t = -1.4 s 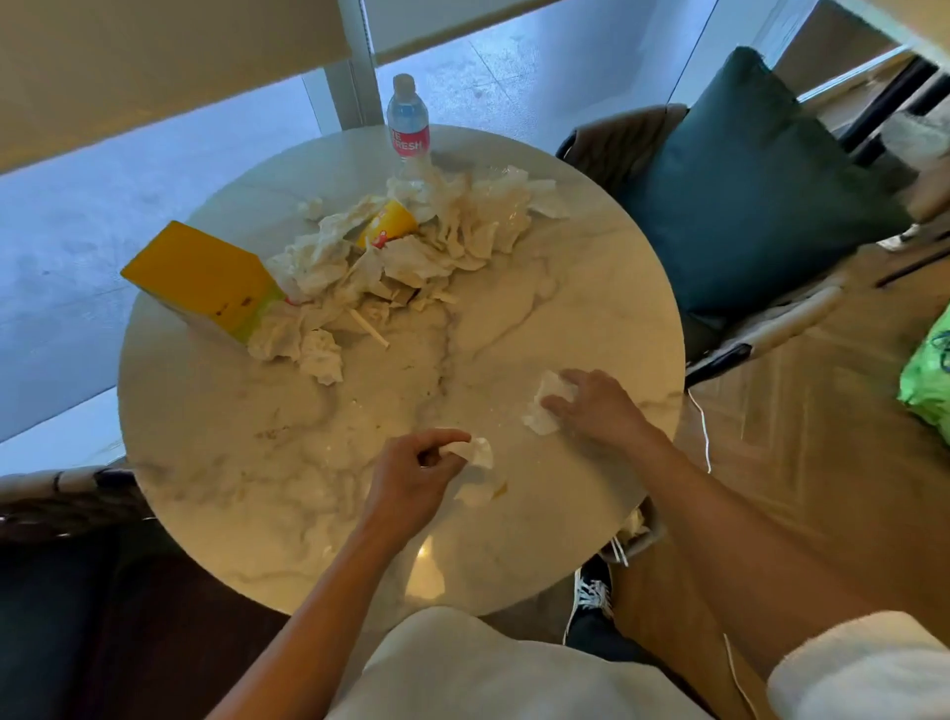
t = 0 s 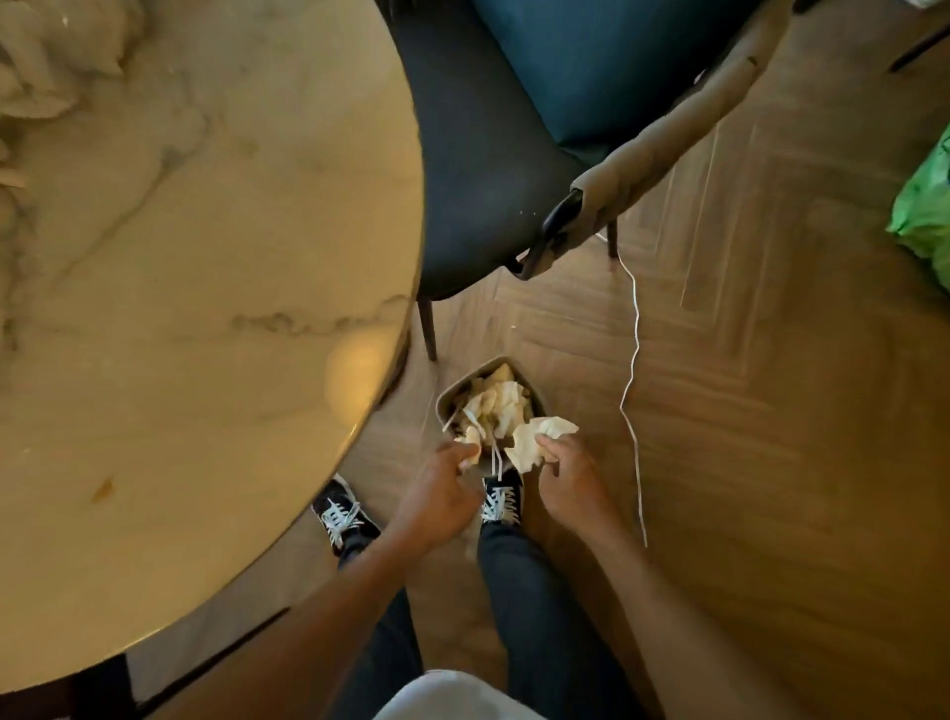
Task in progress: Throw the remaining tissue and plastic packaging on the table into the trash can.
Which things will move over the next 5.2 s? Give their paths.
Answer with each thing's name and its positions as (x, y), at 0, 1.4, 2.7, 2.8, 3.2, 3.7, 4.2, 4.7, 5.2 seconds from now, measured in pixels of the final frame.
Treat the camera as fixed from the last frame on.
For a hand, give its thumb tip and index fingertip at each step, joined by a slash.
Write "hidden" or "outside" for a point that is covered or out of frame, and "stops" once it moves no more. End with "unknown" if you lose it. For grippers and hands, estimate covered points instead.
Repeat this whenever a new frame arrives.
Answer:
small crumpled white tissue: outside outside outside outside outside outside (181, 427) (446, 500) (477, 447)
small white tissue wad: outside outside outside outside outside outside (429, 313) (589, 448) (506, 423)
left hand: (481, 480)/(481, 441) (381, 570)/(387, 540) outside outside outside outside (149, 446)/(169, 428) (436, 532)/(443, 491) (477, 465)/(474, 438)
right hand: (546, 464)/(535, 434) (445, 505)/(432, 477) outside outside outside outside (422, 333)/(416, 328) (594, 466)/(585, 460) (508, 431)/(500, 420)

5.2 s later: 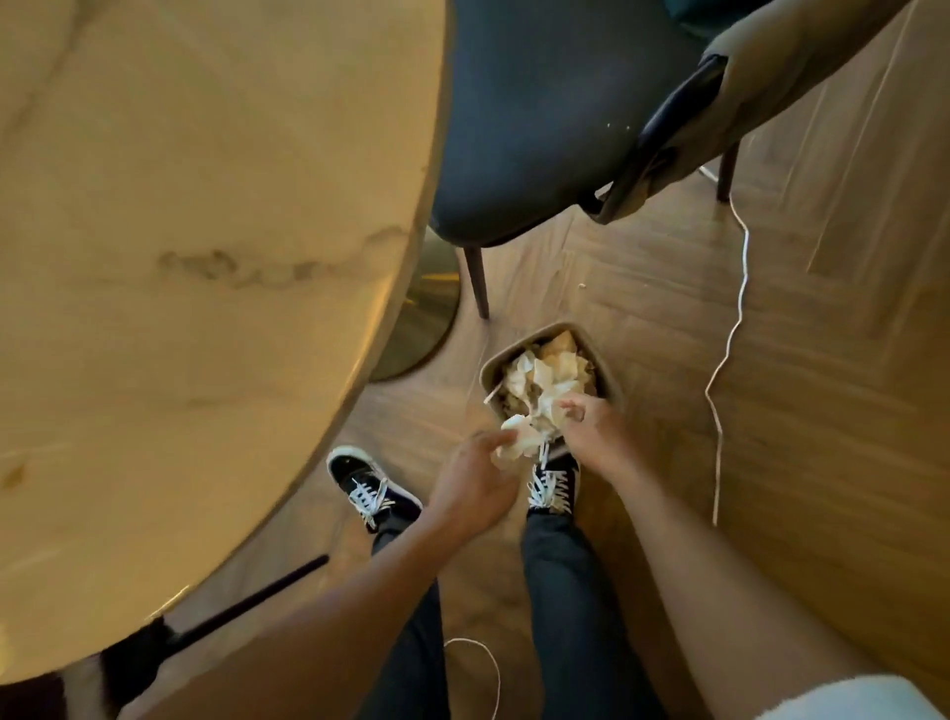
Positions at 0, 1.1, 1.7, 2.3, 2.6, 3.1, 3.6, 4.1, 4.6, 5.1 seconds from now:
crumpled white tissue: outside outside outside outside outside outside outside outside (560, 507) (630, 466)
long white tissue piece: hidden hidden hidden outside outside outside outside outside (318, 571) (548, 401)
left hand: (517, 465)/(516, 427) (390, 634)/(402, 588) outside outside outside outside outside outside (186, 691)/(160, 710) (542, 467)/(553, 435)
right hand: (562, 419)/(554, 402) (518, 473)/(512, 396) outside outside outside outside outside (45, 436)/(30, 381) (601, 532)/(592, 499) (637, 495)/(630, 459)

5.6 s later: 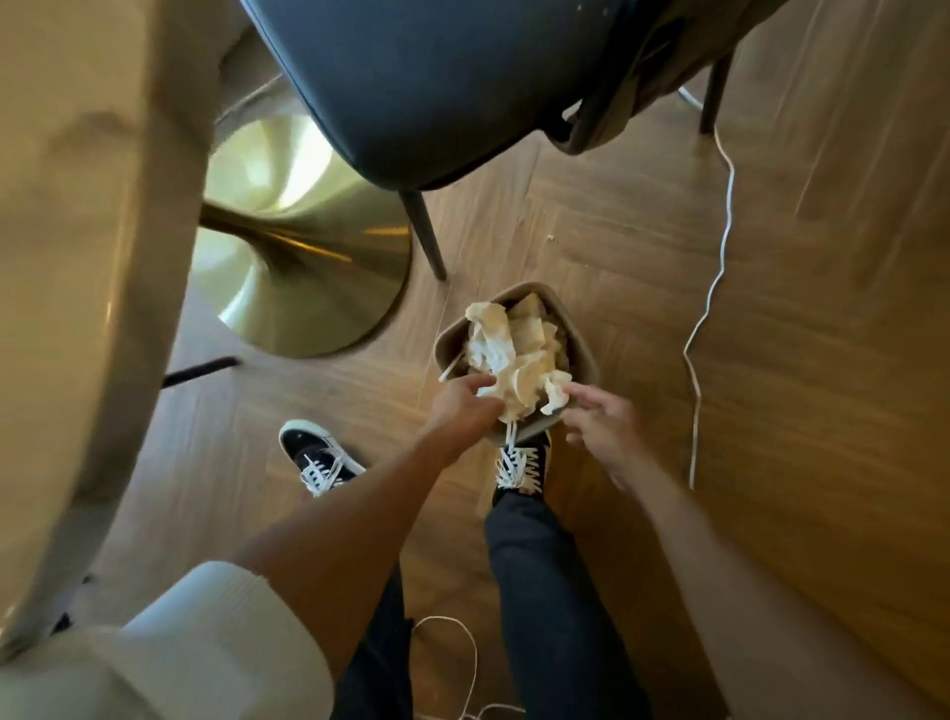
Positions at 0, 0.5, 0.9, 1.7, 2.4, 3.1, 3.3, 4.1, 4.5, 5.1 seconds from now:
large white tissue: outside outside outside outside hidden outside outside hidden hidden (509, 433)
crumpled white napkin: hidden hidden hidden hidden hidden hidden outside hidden (564, 597) (591, 415)
left hand: (496, 407)/(495, 377) (464, 508)/(476, 486) outside outside unknown
right hand: (565, 417)/(558, 386) (545, 461)/(543, 419) (336, 674)/(347, 563) unknown

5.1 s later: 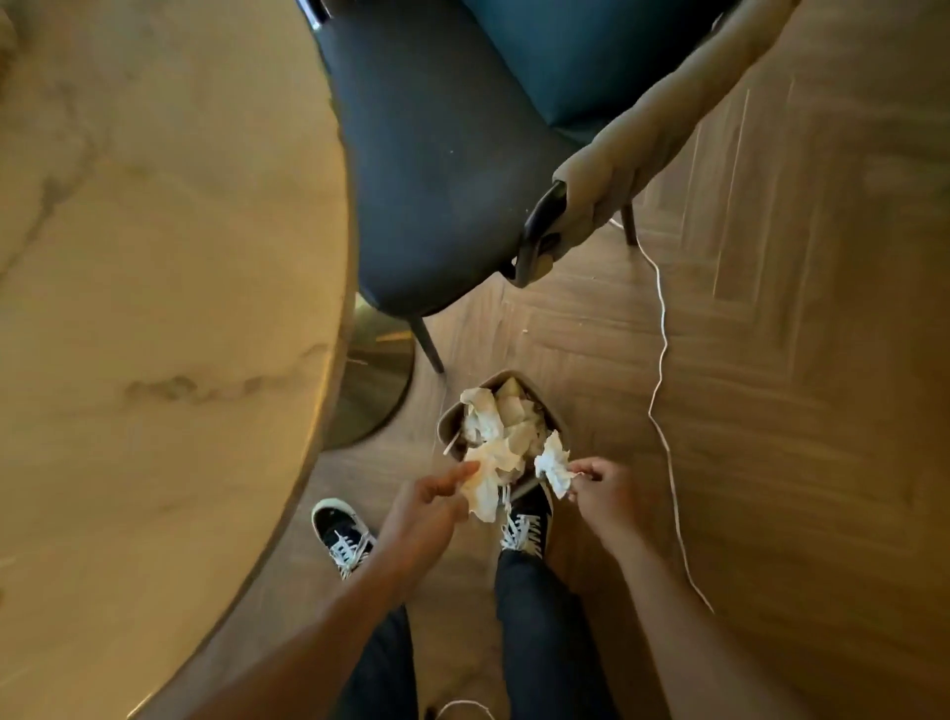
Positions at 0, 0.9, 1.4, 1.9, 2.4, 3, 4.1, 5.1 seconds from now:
large white tissue: (487, 475) (515, 448) hidden hidden hidden hidden hidden hidden
crumpled white napkin: (554, 465) (551, 443) hidden hidden hidden hidden hidden hidden
twisted white tissue: outside outside outside outside outside outside (56, 384) (571, 510)
small white tissue scrap: hidden hidden hidden hidden outside outside outside (481, 465)
left hand: (461, 512)/(483, 465) (492, 472)/(502, 458) (417, 646)/(434, 618) outside/(27, 695) outside outside outside (490, 486)/(489, 453)
right hand: (575, 480)/(560, 469) (561, 472)/(554, 458) (527, 516)/(513, 489) (195, 502)/(188, 478) outside outside (67, 390)/(45, 392) (577, 524)/(573, 514)

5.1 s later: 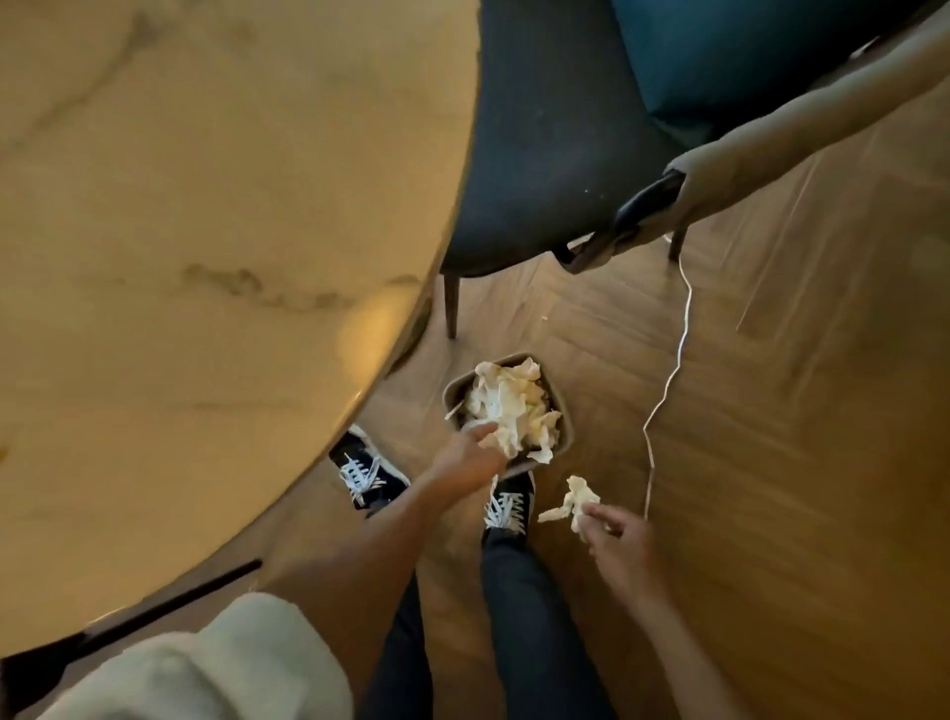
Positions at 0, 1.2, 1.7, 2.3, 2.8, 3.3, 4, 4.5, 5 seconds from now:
white paper straw wrapper: outside outside outside outside outside outside outside (495, 514) (509, 443)
stained white tissue: outside outside outside outside outside outside (382, 269) (624, 516) (573, 448)
left hand: (501, 460)/(503, 428) (300, 615)/(309, 588) outside outside outside outside outside (522, 512)/(533, 497) (496, 453)/(498, 441)
right hand: (576, 516)/(573, 505) (414, 513)/(412, 472) (2, 287)/(36, 268) outside outside outside (456, 302)/(375, 249) (656, 512)/(641, 541) (577, 467)/(587, 462)

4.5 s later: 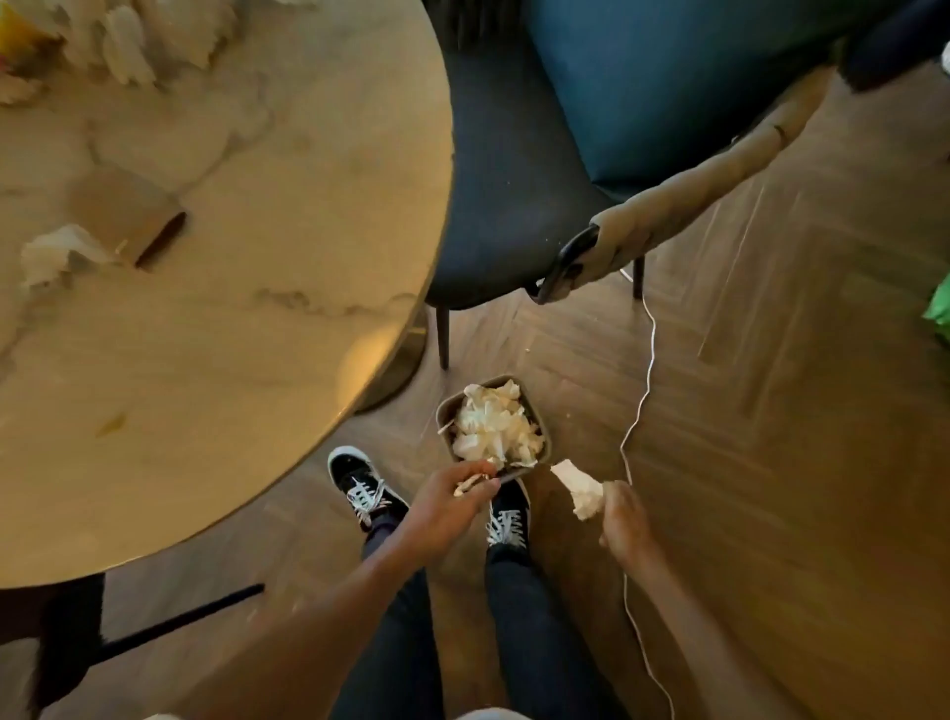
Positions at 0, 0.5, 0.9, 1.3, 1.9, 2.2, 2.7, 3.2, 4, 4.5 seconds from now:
white paper straw wrapper: (473, 481) (492, 449) (490, 457) (484, 451) hidden hidden hidden hidden hidden hidden
stained white tissue: (579, 488) (545, 448) (522, 436) (509, 442) hidden hidden hidden hidden hidden hidden
brown cardboard sleeve with tissue: (128, 214) (128, 214) (128, 214) (128, 214) (128, 214) (128, 214) (108, 205) (121, 187) (493, 291) (652, 433)
thin white tissue: outside outside outside outside outside outside outside outside outside (471, 412)
left hand: (495, 480)/(503, 469) (481, 458)/(483, 448) (489, 445)/(483, 439) (479, 452)/(480, 450) (308, 499)/(309, 488) (78, 451)/(87, 436) outside outside outside (480, 455)/(491, 444)
right hand: (605, 486)/(593, 508) (549, 465)/(556, 459) (509, 466)/(509, 444) (509, 468)/(509, 452) (369, 406)/(362, 386) (189, 317)/(205, 300) (66, 215)/(156, 194) (85, 214)/(112, 214) (469, 334)/(476, 327) (655, 468)/(668, 438)

